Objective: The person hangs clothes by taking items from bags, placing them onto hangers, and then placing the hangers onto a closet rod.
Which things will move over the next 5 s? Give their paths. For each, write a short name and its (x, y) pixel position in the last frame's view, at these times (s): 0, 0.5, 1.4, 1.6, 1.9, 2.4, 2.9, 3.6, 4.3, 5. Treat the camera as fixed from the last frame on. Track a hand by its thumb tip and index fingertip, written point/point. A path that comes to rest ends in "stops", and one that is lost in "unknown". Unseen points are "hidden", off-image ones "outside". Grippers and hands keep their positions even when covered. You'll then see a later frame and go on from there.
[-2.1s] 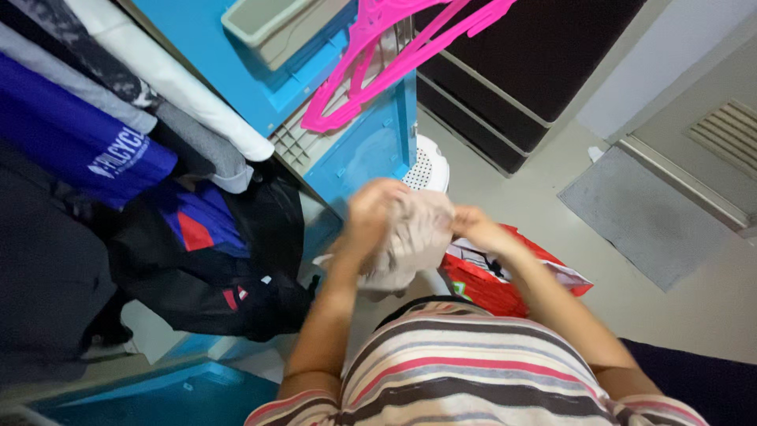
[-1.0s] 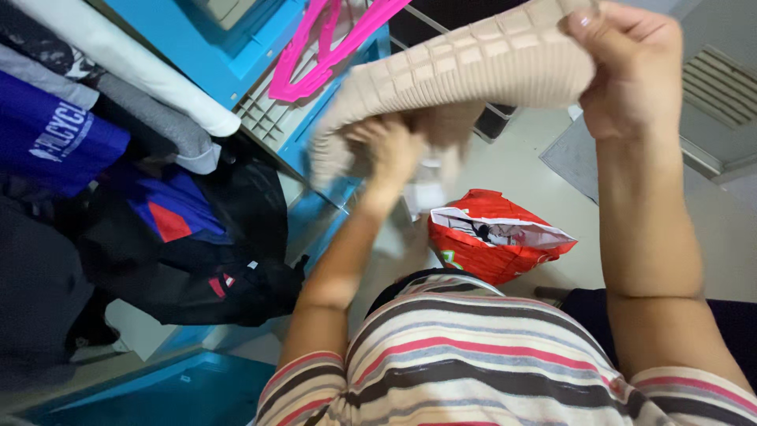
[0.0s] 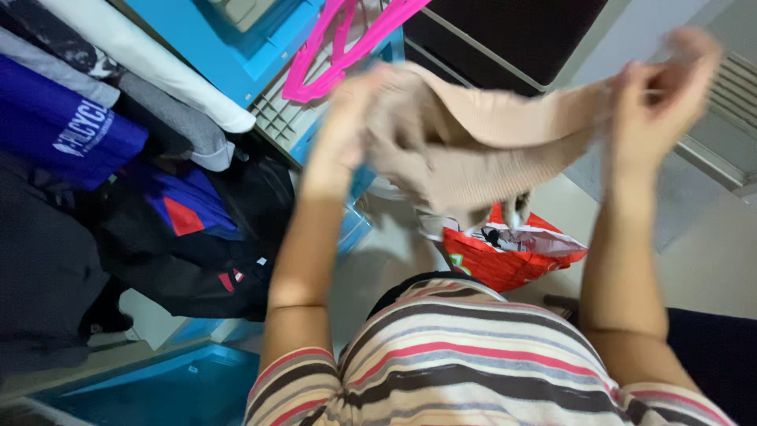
beige knit top with white trim: (473, 148) (450, 208) (467, 192) (459, 191) (432, 202) (428, 232) (428, 224) (440, 209) (469, 165) (459, 223)
left hand: (377, 75)/(392, 75) (395, 186)/(414, 175) (477, 221)/(490, 220) (425, 193)/(439, 183) (331, 185)/(344, 166) (330, 224)/(342, 211) (325, 214)/(331, 202) (397, 211)/(402, 206) (463, 194)/(471, 192) (454, 242)/(465, 195)
right hand: (627, 63)/(627, 65) (452, 154)/(440, 152) (461, 201)/(443, 199) (475, 188)/(458, 184) (502, 173)/(484, 165) (519, 162)/(500, 151) (530, 174)/(511, 160) (522, 185)/(501, 177) (442, 197)/(452, 174) (472, 196)/(466, 175)

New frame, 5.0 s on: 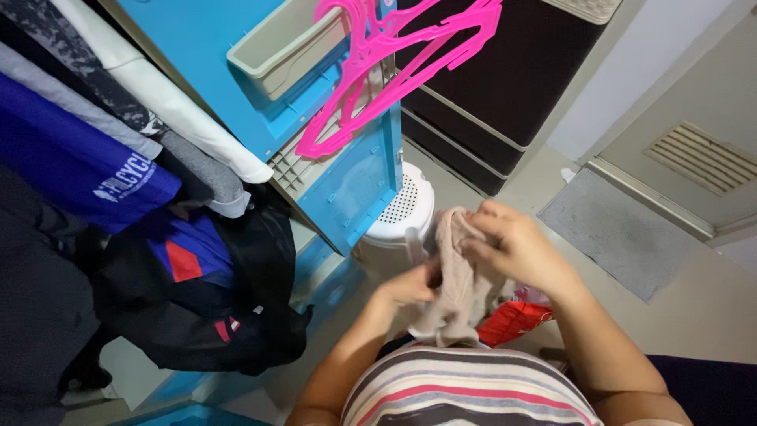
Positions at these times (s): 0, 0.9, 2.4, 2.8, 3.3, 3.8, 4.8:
beige knit top with white trim: (455, 278) (407, 281) (434, 250) (460, 260) (485, 248) (384, 309) (401, 286)
left hand: (453, 298)/(459, 250) (424, 282)/(420, 242) (343, 257)/(354, 226) (383, 254)/(382, 237) (447, 291)/(454, 280) (419, 278)/(417, 271) (426, 272)/(412, 268)
right hand: (464, 251)/(457, 232) (448, 241)/(445, 244) (520, 205)/(496, 208) (512, 214)/(507, 196) (506, 192)/(505, 171) (580, 326)/(548, 277) (415, 111)/(415, 88)

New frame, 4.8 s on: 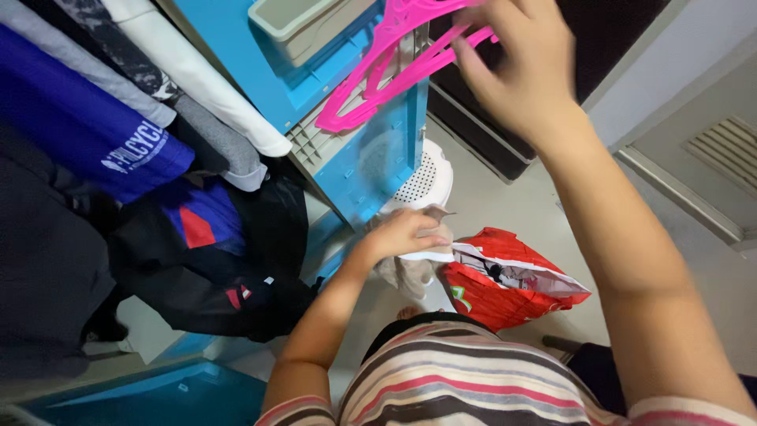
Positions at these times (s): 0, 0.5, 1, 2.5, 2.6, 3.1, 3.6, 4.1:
beige knit top with white trim: (414, 254) (422, 212) (434, 192) (469, 205) (472, 209) (446, 227) (454, 202) (478, 220)
pink plastic hanger: (402, 53) (443, 54) (476, 55) (617, 82) (623, 78) (467, 174) (502, 165) (493, 157)
left hand: (442, 243)/(427, 237) (409, 187)/(424, 174) (422, 190)/(439, 165) (403, 235)/(392, 225) (401, 241)/(394, 226) (362, 212)/(371, 210) (343, 179)/(337, 162) (384, 170)/(398, 148)

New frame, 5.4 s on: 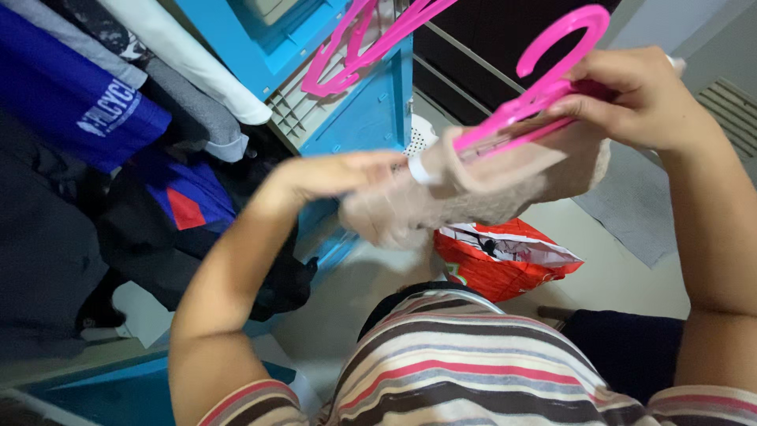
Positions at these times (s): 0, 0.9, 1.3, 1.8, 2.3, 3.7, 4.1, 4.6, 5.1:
beige knit top with white trim: (479, 183) (478, 164) (479, 180) (472, 172) (481, 177) (382, 189) (104, 138) outside outside
pink plastic hanger: (526, 106) (548, 94) (549, 76) (515, 91) (506, 97) (451, 92) outside hidden hidden
left hand: (389, 179)/(416, 163) (362, 136)/(364, 132) (399, 154)/(383, 114) (353, 112)/(340, 108) (357, 116)/(347, 109) (257, 252)/(264, 227) (8, 264)/outside outside outside
right hand: (558, 109)/(569, 91) (581, 98)/(584, 80) (575, 79)/(582, 75) (617, 141)/(609, 113) (574, 112)/(559, 82) (478, 121)/(461, 116) (15, 7)/(10, 6) unknown

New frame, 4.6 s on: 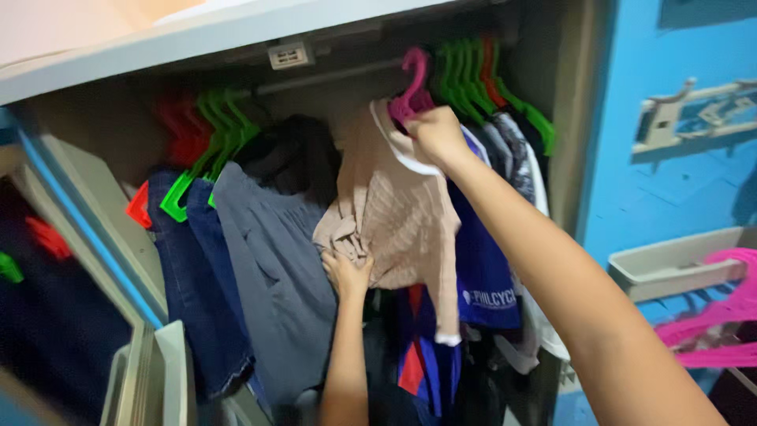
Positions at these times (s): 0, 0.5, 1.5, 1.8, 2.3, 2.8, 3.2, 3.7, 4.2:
beige knit top with white trim: (396, 213) (394, 192) (419, 311) stops
pink plastic hanger: (410, 97) (393, 68) hidden hidden hidden hidden hidden hidden hidden
blue and red garment: (420, 361) (420, 361) (420, 361) (434, 396) (580, 354) stops
left hand: (373, 255)/(333, 241) (372, 248)/(350, 239) (422, 411)/(404, 390) outside (367, 375)/(357, 347) outside (369, 383)/(353, 357) (367, 371)/(337, 362) outside
right hand: (404, 125)/(406, 130) (396, 81)/(404, 87) (443, 413)/(414, 389) (476, 405)/(463, 391) outside (464, 392)/(460, 381) (422, 397)/(424, 384) (477, 370)/(478, 361) (596, 396)/(568, 394)

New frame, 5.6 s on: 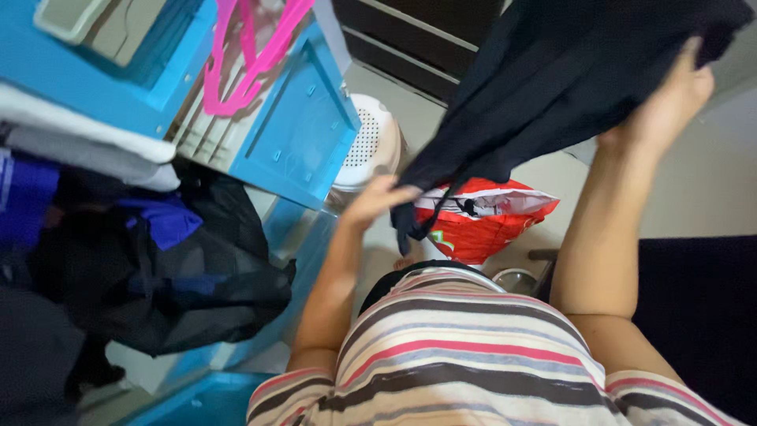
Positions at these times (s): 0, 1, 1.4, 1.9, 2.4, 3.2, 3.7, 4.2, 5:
dark navy top with straps: (568, 83) (444, 86) (405, 153) (403, 136) (431, 134) (401, 103) outside outside outside
left hand: (412, 196)/(414, 188) (423, 180)/(433, 155) (388, 189)/(383, 158) (358, 155)/(307, 122) (405, 185)/(409, 176) (333, 121)/(329, 83) outside outside outside
right hand: (683, 40)/(682, 19) (435, 167)/(429, 126) (420, 157)/(446, 106) (452, 113)/(444, 99) (473, 102)/(462, 81) (491, 53)/(492, 56) (345, 20)/(356, 20) outside outside

